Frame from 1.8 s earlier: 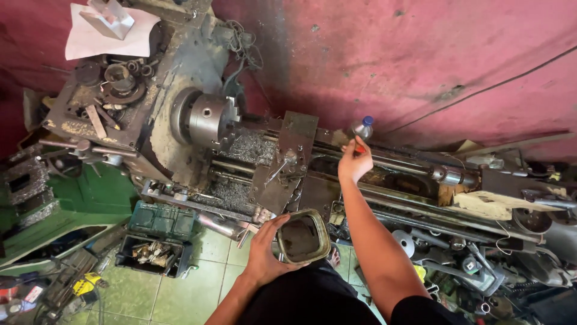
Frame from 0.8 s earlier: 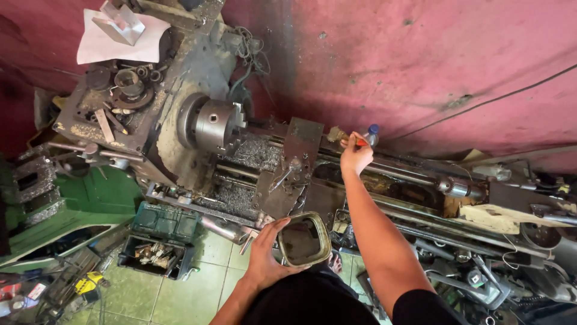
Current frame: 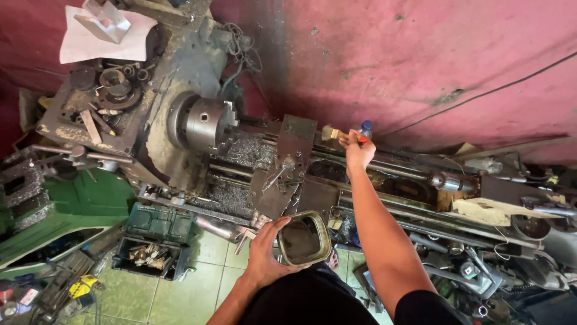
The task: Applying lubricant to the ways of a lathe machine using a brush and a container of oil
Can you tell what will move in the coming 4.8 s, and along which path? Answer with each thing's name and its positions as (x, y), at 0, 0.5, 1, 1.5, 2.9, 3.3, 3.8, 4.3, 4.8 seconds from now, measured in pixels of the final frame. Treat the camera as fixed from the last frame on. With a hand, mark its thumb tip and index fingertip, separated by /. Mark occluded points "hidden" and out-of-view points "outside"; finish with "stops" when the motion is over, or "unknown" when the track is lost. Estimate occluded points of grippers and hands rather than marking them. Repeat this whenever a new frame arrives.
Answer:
paintbrush with red-tipped handle: (343, 136) (338, 134) (338, 139) (344, 135) (331, 139) (333, 146) (333, 150) (346, 145) (346, 144)
right hand: (350, 133)/(349, 132) (341, 127)/(339, 126) (341, 137)/(336, 142) (349, 129)/(348, 130) (335, 138)/(330, 136) (343, 158)/(328, 146) (340, 161)/(329, 154) (353, 140)/(349, 144) (351, 140)/(349, 144)

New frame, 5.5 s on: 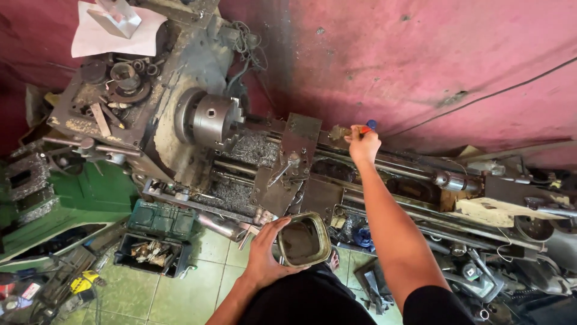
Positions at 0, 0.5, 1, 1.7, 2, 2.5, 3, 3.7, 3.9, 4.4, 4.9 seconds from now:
square plastic oil container: (304, 240) (303, 241) (299, 238) (299, 237) (303, 238) (305, 239) (306, 239) (302, 232) (303, 234) (301, 230) (302, 225)
paintbrush with red-tipped handle: (349, 133) (341, 124) (336, 129) (330, 155) (350, 140) (340, 141) (338, 139) (361, 154) (363, 149) (365, 159) (354, 160)
left hand: (306, 268)/(289, 219) (305, 268)/(288, 220) (302, 266)/(285, 218) (303, 263)/(284, 217) (305, 263)/(287, 217) (309, 264)/(291, 219) (307, 266)/(291, 218) (306, 261)/(285, 213) (304, 261)/(287, 215) (305, 260)/(285, 211) (303, 254)/(285, 206)
right hand: (355, 127)/(351, 128) (343, 117)/(347, 121) (342, 126)/(334, 127) (337, 157)/(326, 153) (356, 137)/(355, 136) (344, 136)/(341, 139) (341, 134)/(337, 138) (368, 148)/(365, 153) (369, 146)/(367, 146) (374, 157)/(370, 161) (365, 161)/(363, 160)

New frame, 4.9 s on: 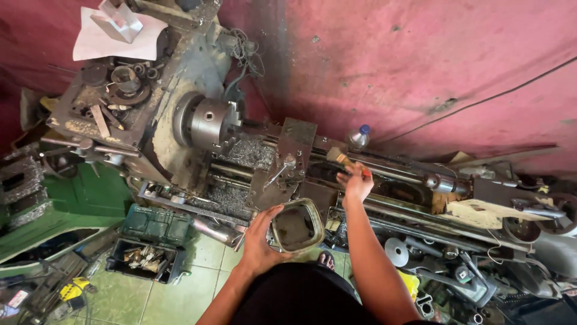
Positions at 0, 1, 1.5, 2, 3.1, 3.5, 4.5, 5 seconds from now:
square plastic oil container: (298, 226) (305, 229) (312, 226) (313, 225) (342, 193) (340, 195) (317, 209) (313, 220)
paintbrush with red-tipped handle: (348, 163) (348, 155) (345, 148) (372, 159) (390, 189) (362, 196) (378, 173) (348, 147)
left hand: (299, 255)/(281, 207) (308, 256)/(290, 209) (315, 253)/(297, 206) (316, 252)/(298, 205) (348, 217)/(324, 186) (346, 217)/(324, 188) (321, 234)/(302, 200) (319, 246)/(296, 206)
right hand: (359, 165)/(356, 164) (358, 155)/(356, 154) (355, 147)/(354, 147) (380, 159)/(379, 158) (407, 192)/(404, 190) (359, 199)/(357, 198) (397, 177)/(395, 177) (354, 143)/(354, 145)

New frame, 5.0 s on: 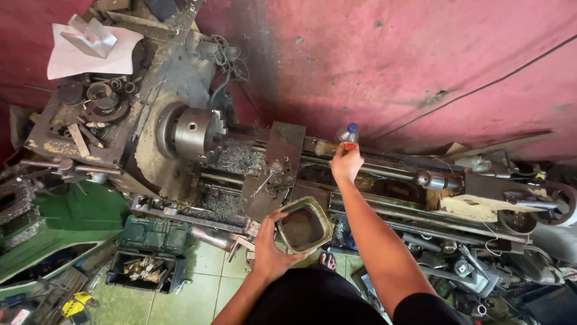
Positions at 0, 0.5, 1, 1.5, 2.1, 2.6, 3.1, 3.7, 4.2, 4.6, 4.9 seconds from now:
square plastic oil container: (304, 226) (302, 223) (301, 223) (302, 224) (302, 230) (305, 237) (304, 240) (303, 240) (301, 240) (295, 243) (298, 252)
paintbrush with red-tipped handle: (337, 148) (334, 145) (321, 146) (335, 145) (340, 142) (343, 139) (344, 139) (338, 140) (331, 144) (341, 141) (336, 148)
left hand: (311, 252)/(285, 213) (309, 248)/(283, 210) (308, 250)/(283, 211) (308, 250)/(284, 212) (307, 256)/(287, 216) (308, 266)/(289, 223) (310, 268)/(290, 226) (307, 267)/(287, 223) (304, 267)/(285, 223) (298, 269)/(279, 224) (299, 281)/(285, 230)
right hand: (343, 144)/(343, 145) (341, 141)/(342, 143) (322, 142)/(322, 143) (339, 145)/(340, 142) (344, 137)/(346, 137) (351, 136)/(351, 134) (351, 135)/(351, 134) (344, 134)/(344, 134) (338, 139)/(338, 138) (347, 136)/(348, 137) (346, 145)/(346, 144)

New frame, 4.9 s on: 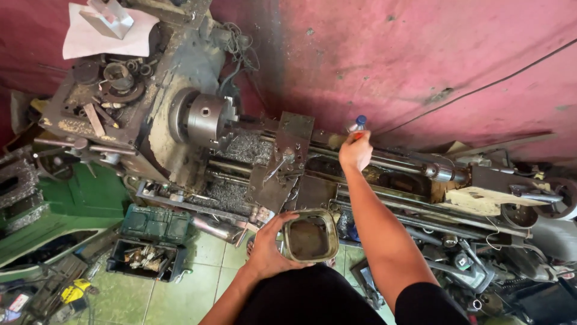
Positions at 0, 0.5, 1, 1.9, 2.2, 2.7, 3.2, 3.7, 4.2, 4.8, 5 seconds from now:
square plastic oil container: (309, 237) (294, 226) (291, 220) (288, 223) (289, 221) (289, 220) (291, 218) (289, 217) (284, 211) (294, 214) (293, 213)
paintbrush with red-tipped handle: (345, 139) (343, 134) (339, 134) (368, 144) (340, 135) (333, 133) (337, 134) (337, 134) (351, 134) (337, 133) (351, 125)
left hand: (310, 265)/(297, 215) (301, 251)/(276, 210) (299, 245)/(272, 206) (296, 249)/(269, 208) (297, 246)/(269, 206) (298, 246)/(271, 204) (296, 243)/(271, 202) (294, 242)/(271, 202) (291, 235)/(264, 198) (302, 239)/(276, 200) (300, 236)/(274, 198)
right hand: (355, 137)/(355, 135) (352, 129)/(354, 131) (345, 130)/(347, 130) (374, 139)/(377, 139) (349, 131)/(353, 133) (338, 127)/(337, 130) (345, 127)/(343, 133) (346, 127)/(345, 127) (361, 134)/(360, 132) (345, 127)/(345, 130) (358, 120)/(359, 121)

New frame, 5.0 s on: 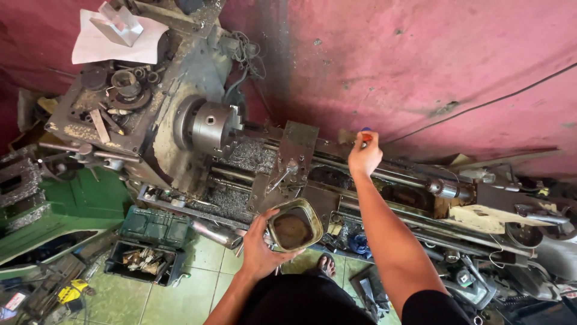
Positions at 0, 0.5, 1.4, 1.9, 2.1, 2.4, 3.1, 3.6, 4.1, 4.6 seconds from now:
paintbrush with red-tipped handle: (355, 137) (335, 152) (337, 138) (334, 145) (333, 144) (342, 134) (341, 131) (329, 162) (334, 159) (327, 161)
right hand: (362, 132)/(363, 134) (337, 142)/(338, 147) (341, 133)/(340, 135) (340, 139)/(337, 141) (336, 138)/(333, 140) (346, 128)/(343, 131) (346, 125)/(344, 129) (332, 154)/(330, 159) (335, 151)/(333, 154) (331, 157)/(325, 157)

